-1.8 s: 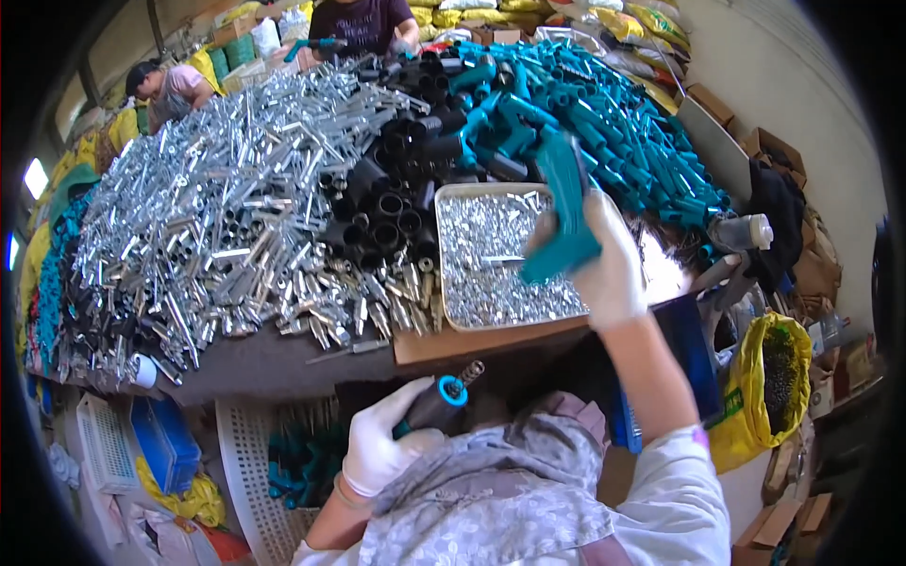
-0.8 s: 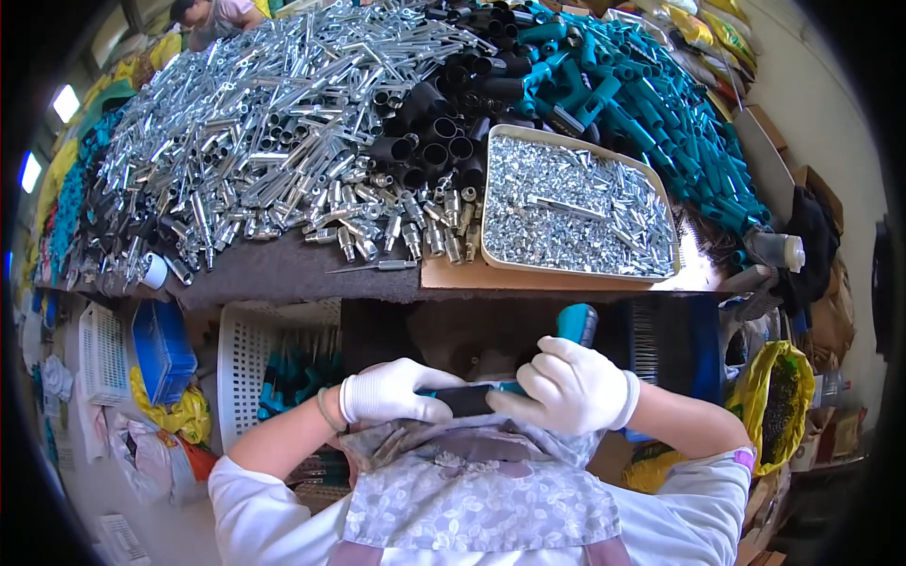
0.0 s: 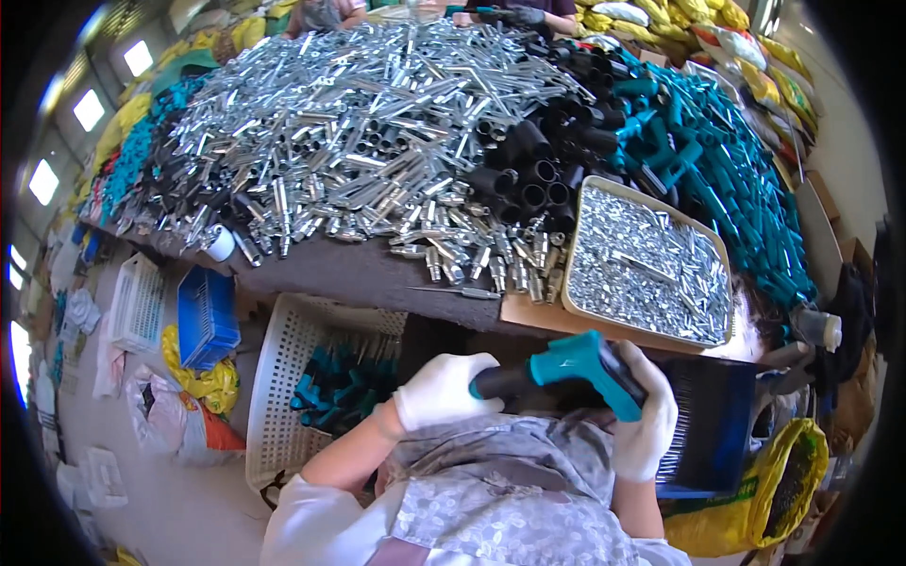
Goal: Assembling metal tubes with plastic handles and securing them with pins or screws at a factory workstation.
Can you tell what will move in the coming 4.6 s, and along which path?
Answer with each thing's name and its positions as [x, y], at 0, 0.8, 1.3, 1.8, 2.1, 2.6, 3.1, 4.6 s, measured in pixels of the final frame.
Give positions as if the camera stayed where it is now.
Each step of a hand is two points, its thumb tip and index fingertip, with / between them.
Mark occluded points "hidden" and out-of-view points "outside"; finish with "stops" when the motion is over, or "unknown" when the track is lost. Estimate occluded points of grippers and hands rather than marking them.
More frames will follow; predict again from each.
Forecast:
teal pistol-grip handle: [587, 362] [539, 358] [554, 430] [551, 435] [551, 445] [619, 424] [620, 427] [502, 407]
barrel assembly with black sleeve: [500, 382] [475, 376] [487, 421] [532, 378] [517, 385] [527, 396] [543, 417] [553, 382]
short steel nozzle: hidden hidden hidden hidden [409, 258] [460, 359] [481, 382] hidden
left hand: [503, 419]/[500, 395] [485, 413]/[488, 392] [469, 413]/[471, 407] [416, 262]/[418, 251] [416, 262]/[415, 256] [478, 359]/[479, 355] [485, 399]/[484, 365] [512, 421]/[533, 384]
right hand: [659, 398]/[630, 364] [589, 421]/[564, 395] [538, 384]/[547, 381] [523, 402]/[514, 371] [508, 402]/[509, 352] [512, 411]/[521, 368] [526, 426]/[527, 399] [541, 368]/[544, 366]

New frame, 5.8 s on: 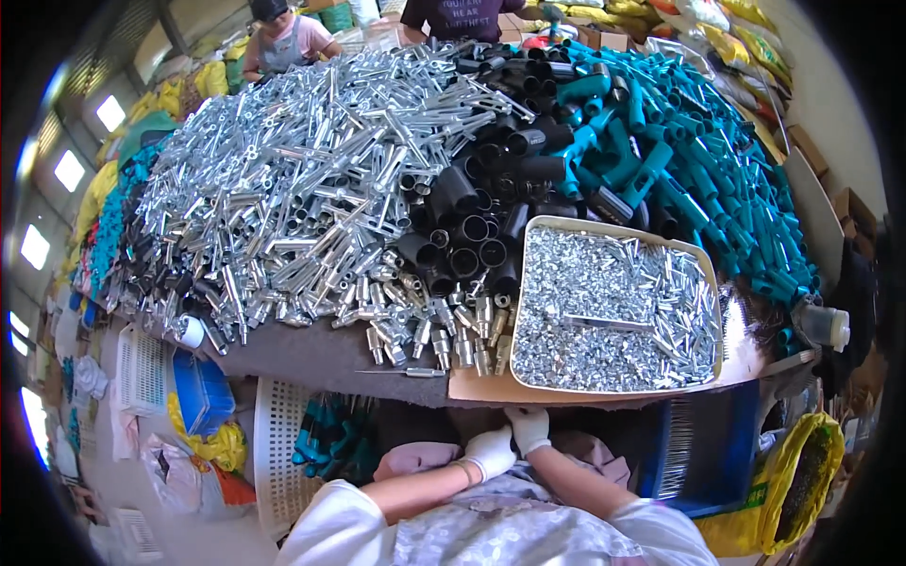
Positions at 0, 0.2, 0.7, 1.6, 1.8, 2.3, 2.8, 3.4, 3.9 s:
steel barrel tube: hidden hidden hidden hidden hidden hidden [288, 223] [357, 363] [427, 465]
steel inner cylinder: hidden hidden hidden hidden hidden hidden hidden [446, 127] [447, 459]
left hand: [512, 449]/[504, 435] [512, 448]/[506, 436] [423, 459]/[422, 421] [366, 460]/[365, 452] [363, 433]/[370, 416] [346, 241]/[342, 227] [301, 233]/[299, 208] [315, 350]/[341, 335] [447, 475]/[441, 436]
right hand: [501, 404]/[504, 396] [506, 403]/[509, 401] [558, 407]/[546, 403] [532, 448]/[518, 442] [574, 377]/[560, 365] [463, 204]/[461, 202] [444, 170]/[442, 158] [439, 137]/[441, 128] [440, 471]/[441, 442]

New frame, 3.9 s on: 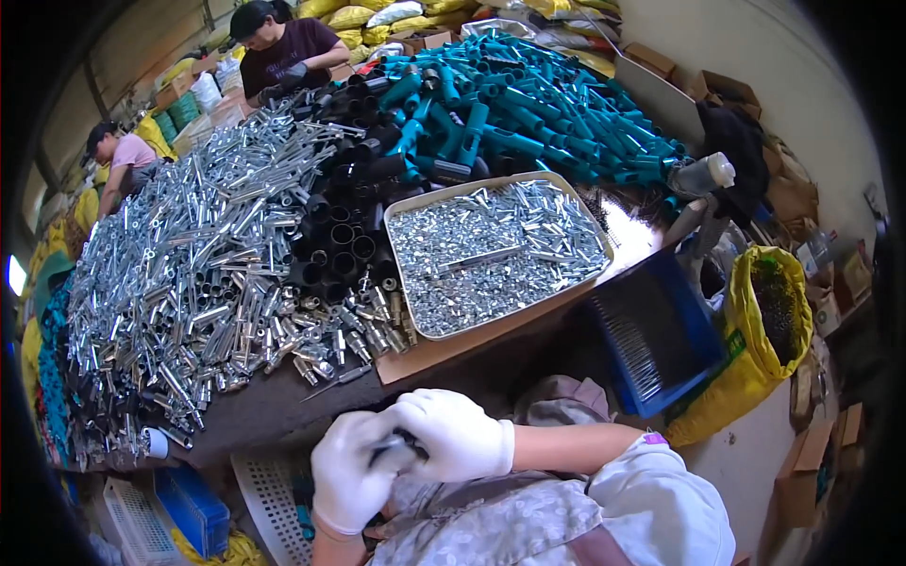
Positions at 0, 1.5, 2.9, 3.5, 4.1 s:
steel barrel tube: [388, 450] [386, 436] [493, 437] [483, 432] [490, 421]
steel inner cylinder: [405, 439] [385, 432] hidden hidden hidden
left hand: [409, 450]/[386, 419] [438, 456]/[373, 380] [484, 450]/[486, 423] [475, 446]/[477, 424] [483, 436]/[487, 414]
right hand: [406, 454]/[389, 425] [505, 156]/[498, 155] [516, 410]/[497, 425] [619, 331]/[615, 327] [608, 323]/[608, 319]

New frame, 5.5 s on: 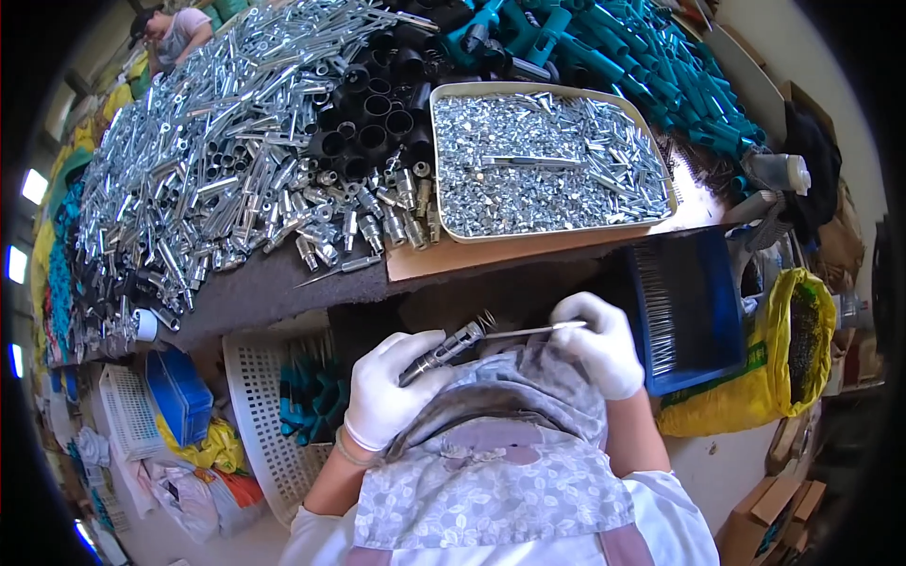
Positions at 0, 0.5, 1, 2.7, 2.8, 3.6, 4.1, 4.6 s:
steel barrel tube: [442, 354] [454, 367] [462, 377] [478, 361] [479, 360] [471, 354] [469, 351] [460, 376]
coil spring: [486, 321] [501, 345] [512, 359] [504, 349] [504, 348] [504, 338] [506, 332] hidden
thin steel rod: [535, 331] [568, 322] [541, 346] hidden hidden hidden hidden hidden
teal slotted tube: hidden hidden hidden hidden hidden [695, 139] [707, 126] [531, 353]
left hand: [447, 371]/[437, 337] [453, 384]/[449, 354] [463, 393]/[464, 360] [471, 380]/[473, 352] [470, 379]/[473, 353] [468, 373]/[466, 349] [472, 368]/[467, 341] [471, 391]/[467, 355]
right hand: [555, 336]/[554, 327] [592, 324]/[591, 314] [533, 355]/[533, 347] [528, 362]/[509, 347] [529, 362]/[509, 347] [704, 141]/[697, 135] [708, 131]/[716, 106] [560, 354]/[558, 326]

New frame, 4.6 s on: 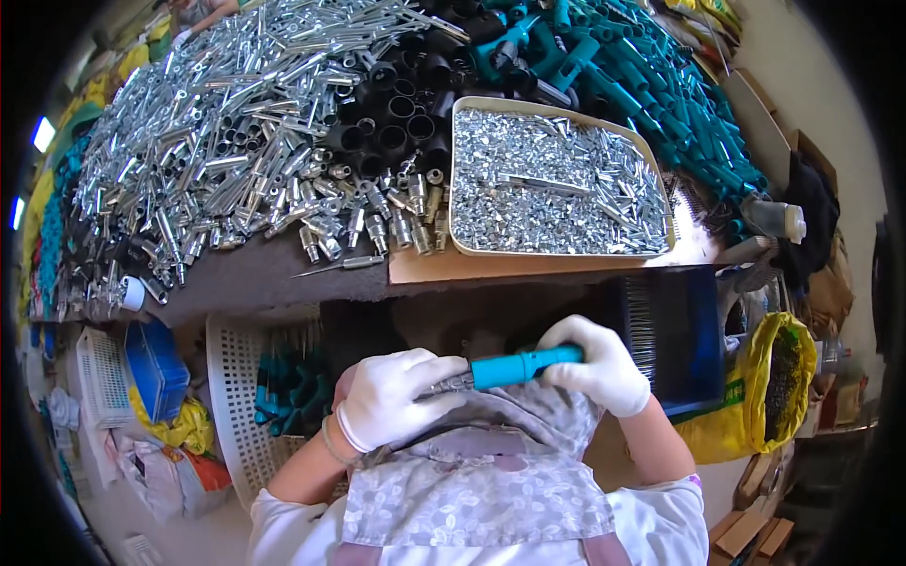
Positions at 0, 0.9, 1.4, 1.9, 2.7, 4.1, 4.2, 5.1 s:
teal slotted tube: [521, 368] [463, 415] [485, 381] [484, 378] [457, 380] [476, 387] [473, 390] [479, 377]
small steel pin: hidden hidden hidden [615, 189] [476, 371] hidden hidden [484, 377]
left hand: [459, 399]/[459, 364] [481, 433]/[491, 385] [479, 409]/[481, 363] [476, 408]/[477, 362] [462, 402]/[461, 361] [467, 410]/[469, 374] [467, 411]/[471, 376] [466, 400]/[472, 361]
right hand: [548, 371]/[549, 344] [475, 412]/[459, 368] [637, 203]/[636, 201] [620, 194]/[620, 195] [492, 374]/[491, 367] [488, 402]/[492, 375] [484, 404]/[488, 378] [572, 195]/[574, 192]

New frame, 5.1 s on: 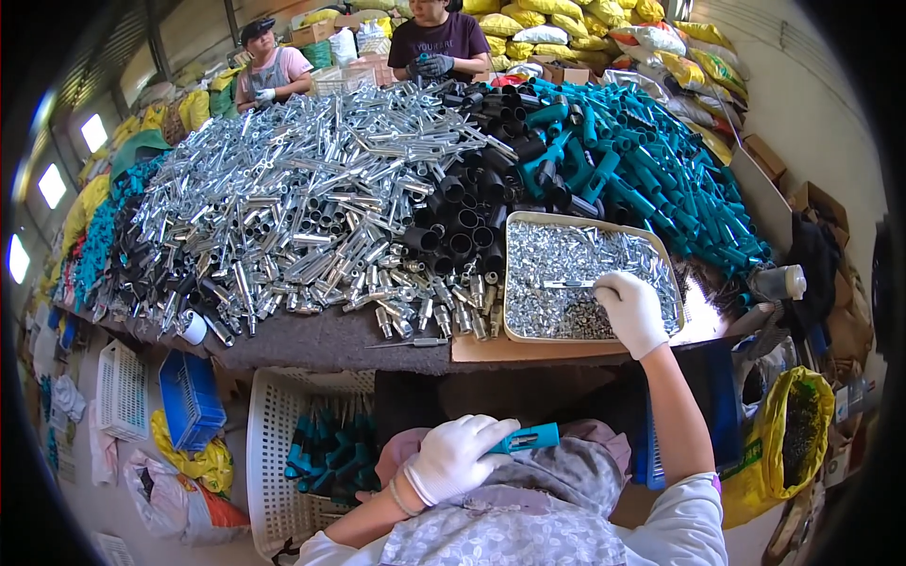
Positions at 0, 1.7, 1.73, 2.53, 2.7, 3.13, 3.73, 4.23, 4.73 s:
steel barrel tube: hidden hidden hidden [476, 461] [477, 444] [464, 465] [460, 464] [466, 470] [470, 481]
teal slotted tube: [520, 440] [528, 438] [529, 436] [504, 392] [508, 393] [486, 403] [485, 398] [505, 414] [507, 450]
small steel pin: [524, 440] [533, 438] [534, 436] [500, 400] [505, 400] hidden hidden hidden hidden
black ribbed plastic sleeve: [582, 207] [582, 207] [582, 207] [582, 207] [582, 207] [582, 207] [575, 189] [551, 376] [536, 422]
left hand: [507, 460]/[515, 426] [515, 456]/[518, 426] [516, 456]/[519, 427] [495, 419]/[497, 392] [497, 425]/[497, 394] [473, 424]/[493, 403] [469, 415]/[489, 396] [496, 431]/[501, 410] [507, 452]/[518, 438]
right hand: [598, 292]/[600, 290] [590, 313]/[597, 310] [590, 313]/[597, 310] [510, 414]/[517, 409] [511, 409]/[516, 400] [523, 371]/[525, 351] [579, 197]/[579, 180] [535, 386]/[552, 346] [529, 409]/[531, 400]

